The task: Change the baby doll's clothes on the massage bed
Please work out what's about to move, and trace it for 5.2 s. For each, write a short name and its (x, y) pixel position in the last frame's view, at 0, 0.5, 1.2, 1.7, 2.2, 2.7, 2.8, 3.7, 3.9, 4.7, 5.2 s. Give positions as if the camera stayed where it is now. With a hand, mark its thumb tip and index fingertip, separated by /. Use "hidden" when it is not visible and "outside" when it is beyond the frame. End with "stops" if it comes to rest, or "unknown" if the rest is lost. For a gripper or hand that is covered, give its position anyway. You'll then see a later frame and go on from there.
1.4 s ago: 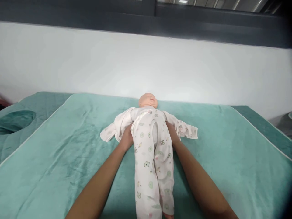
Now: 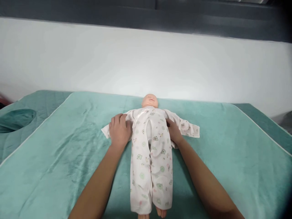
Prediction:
white printed baby shirt: (150, 116) (150, 117) (147, 124) (149, 128) (154, 126) (149, 131) (148, 131) stops
left hand: (128, 121)/(126, 116) (125, 121)/(122, 119) (135, 124)/(136, 124) (133, 120)/(130, 123) (136, 130)/(141, 129) (145, 111)/(145, 111) (144, 109)/(145, 111) (148, 109)/(148, 108) (149, 111)/(150, 109) (148, 110)/(150, 107) (148, 109)/(148, 107)
right hand: (162, 125)/(159, 121) (176, 122)/(180, 125) (161, 134)/(155, 127) (149, 114)/(156, 117) (156, 110)/(152, 113) (149, 112)/(156, 115) (152, 112)/(156, 116) (151, 109)/(150, 111) (150, 109)/(149, 111) (150, 110)/(149, 110) (147, 112)/(149, 111)

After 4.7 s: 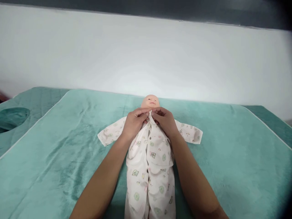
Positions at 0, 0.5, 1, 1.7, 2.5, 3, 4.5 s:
left hand: (150, 114)/(153, 110) (151, 113)/(151, 109) (149, 115)/(146, 111) (149, 126)/(148, 127) (154, 121)/(153, 122) (153, 122)/(150, 124) (146, 141)/(146, 143)
right hand: (153, 114)/(152, 113) (150, 116)/(151, 114) (152, 112)/(153, 113) (151, 128)/(157, 131) (155, 120)/(158, 124) (153, 127)/(154, 122) (150, 146)/(156, 149)

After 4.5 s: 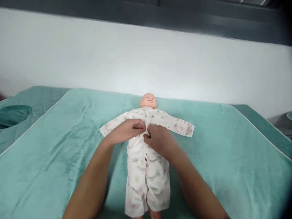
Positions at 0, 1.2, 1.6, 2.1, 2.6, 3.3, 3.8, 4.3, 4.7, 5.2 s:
white printed baby shirt: (147, 131) (148, 131) (148, 131) (147, 130) (147, 130) (150, 134) (155, 141) (149, 133) stops
left hand: (144, 131)/(144, 133) (150, 132)/(145, 135) (150, 131)/(145, 135) (149, 132)/(144, 135) (143, 128)/(139, 133) (128, 156)/(130, 149) (141, 165)/(144, 163) (109, 137)/(102, 130) (96, 138)/(96, 132) (102, 145)/(104, 137)
right hand: (147, 136)/(152, 138) (151, 132)/(153, 136) (150, 135)/(150, 135) (147, 136)/(151, 134) (147, 134)/(151, 132) (160, 160)/(161, 152) (171, 168)/(170, 170) (186, 127)/(189, 127) (194, 118)/(192, 118) (174, 147)/(173, 143)

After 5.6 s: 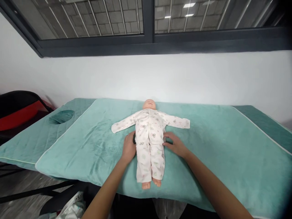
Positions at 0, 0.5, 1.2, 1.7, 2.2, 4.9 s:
white printed baby pants: (150, 160) (154, 154) (153, 156) (154, 160) stops
white garment with teal prints: (73, 207) (73, 207) (73, 207) (73, 207) (73, 207) (122, 169)
left hand: (138, 141)/(138, 132) (143, 135)/(140, 129) (138, 137)/(137, 133) (136, 150)/(135, 144) (152, 147)/(153, 145) (108, 191)/(104, 176)
right hand: (164, 143)/(163, 138) (163, 136)/(163, 133) (165, 152)/(157, 145) (165, 146)/(163, 149) (173, 141)/(177, 149) (131, 214)/(137, 155)

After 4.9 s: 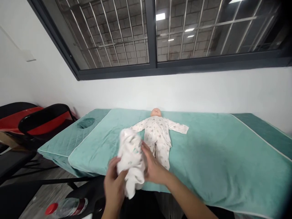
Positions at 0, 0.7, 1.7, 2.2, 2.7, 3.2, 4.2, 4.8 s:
white garment with teal prints: (131, 161) (198, 142) (196, 137) stops
left hand: (124, 167)/(121, 159) (140, 137)/(142, 135) (151, 116)/(154, 115) (152, 120)/(155, 120) (153, 121)/(155, 121) (153, 120)/(156, 121) (154, 128)/(154, 129) (154, 125)/(155, 126)
right hand: (139, 181)/(143, 144) (201, 142)/(199, 131) (154, 117)/(157, 120) (158, 116)/(159, 120) (156, 122)/(159, 125) (157, 119)/(158, 122) (158, 131)/(161, 131) (156, 125)/(156, 128)

